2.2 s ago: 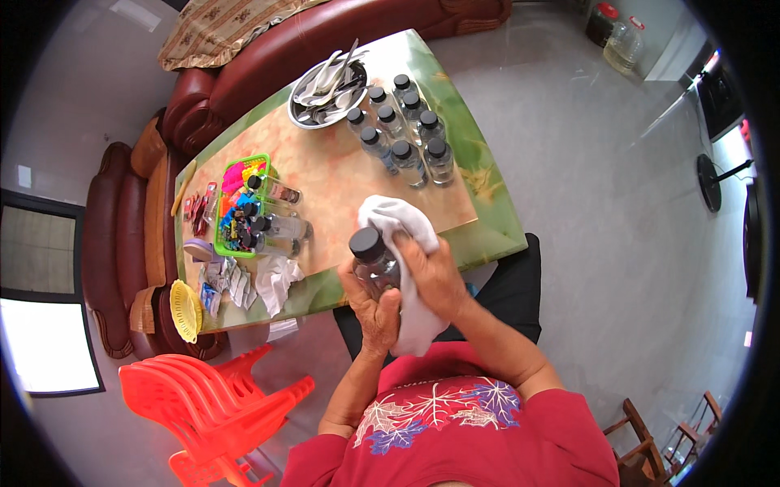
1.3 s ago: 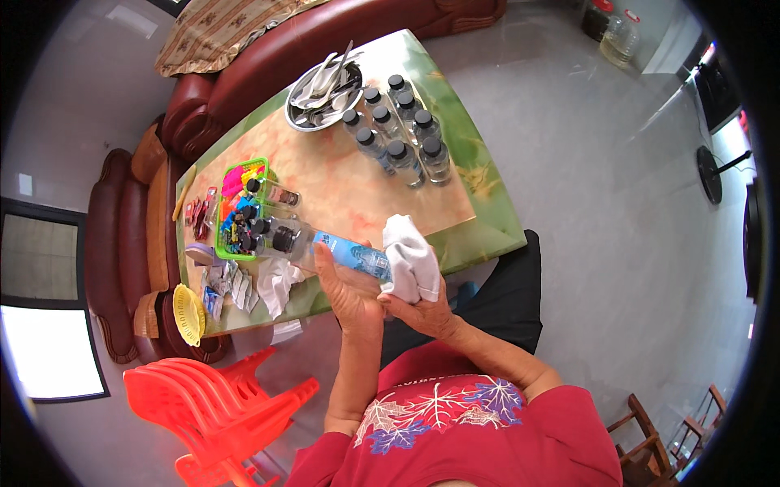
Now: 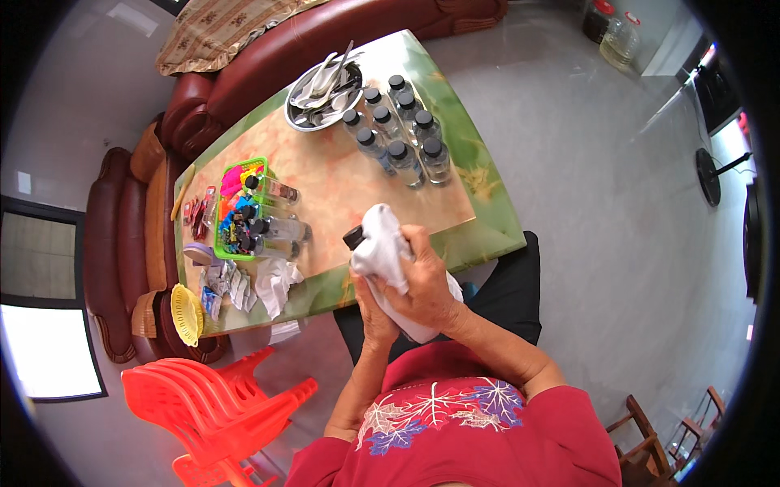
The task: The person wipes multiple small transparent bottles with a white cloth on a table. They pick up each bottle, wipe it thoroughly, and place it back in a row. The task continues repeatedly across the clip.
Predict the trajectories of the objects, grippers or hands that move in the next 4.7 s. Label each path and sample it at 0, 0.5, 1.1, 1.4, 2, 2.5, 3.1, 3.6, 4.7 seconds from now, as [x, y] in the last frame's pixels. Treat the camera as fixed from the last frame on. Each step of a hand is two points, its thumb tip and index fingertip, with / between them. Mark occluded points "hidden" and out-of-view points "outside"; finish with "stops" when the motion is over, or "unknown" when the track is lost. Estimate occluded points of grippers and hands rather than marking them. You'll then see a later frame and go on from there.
white cloth: [385, 253] [425, 280] [398, 309] [404, 325] [448, 243] [449, 244] [450, 245] [450, 246] [413, 271]
clear bottle with blue label: [369, 264] [398, 279] [342, 261] [342, 256] [339, 182] [345, 159] [352, 152] stops
clear bottle with red label: [273, 190] [273, 190] [273, 190] [273, 190] [273, 190] [273, 190] [273, 190] [275, 187] [394, 277]
left hand: [359, 272]/[371, 254] [416, 290]/[390, 254] [325, 264]/[326, 245] [333, 249]/[320, 239] [351, 188]/[320, 180] [361, 168]/[331, 157] [354, 175]/[318, 159] [266, 188]/[250, 180] [403, 283]/[396, 263]
right hand: [382, 274]/[384, 257] [403, 227]/[385, 217] [406, 266]/[392, 273] [397, 295]/[392, 302] [449, 250]/[455, 242] [449, 256]/[456, 246] [449, 257]/[456, 243] [449, 259]/[456, 244] [402, 255]/[408, 239]

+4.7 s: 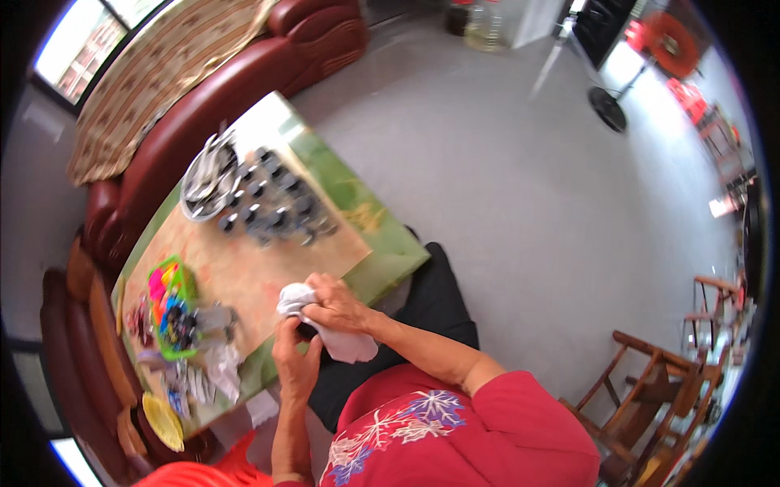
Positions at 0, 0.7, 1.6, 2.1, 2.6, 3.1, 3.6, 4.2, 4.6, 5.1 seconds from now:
white cloth: [323, 321] [361, 332] [382, 318] [385, 304] [390, 298] [380, 301] [397, 325] [383, 311] [391, 333] [372, 312]
clear bottle with red label: [305, 334] [328, 315] [355, 305] [349, 285] [328, 278] [331, 290] [328, 271] [336, 280] [320, 274] [341, 282]
left hand: [317, 336]/[302, 321] [325, 303]/[317, 289] [381, 295]/[369, 276] [337, 268]/[333, 258] [328, 274]/[321, 252] [341, 288]/[324, 262] [327, 252]/[307, 231] [345, 274]/[336, 253] [311, 268]/[297, 254] [345, 295]/[349, 274]
right hand: [307, 311]/[309, 295] [347, 295]/[333, 279] [376, 290]/[374, 270] [388, 284]/[383, 259] [392, 300]/[393, 260] [398, 256]/[375, 256] [401, 294]/[385, 291] [399, 286]/[385, 272] [395, 322]/[391, 317] [377, 333]/[374, 309]

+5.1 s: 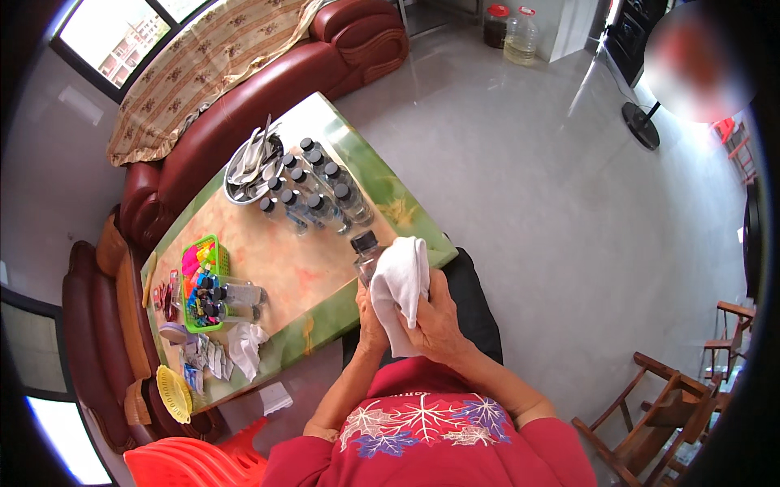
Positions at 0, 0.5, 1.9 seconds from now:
white cloth: [400, 286] [415, 293] [421, 348]
clear bottle with red label: [373, 264] [394, 289] [398, 359]
left hand: [376, 273]/[381, 256] [414, 312]/[362, 257] [397, 384]/[397, 306]
right hand: [402, 308]/[401, 283] [414, 262]/[397, 247] [413, 366]/[398, 338]

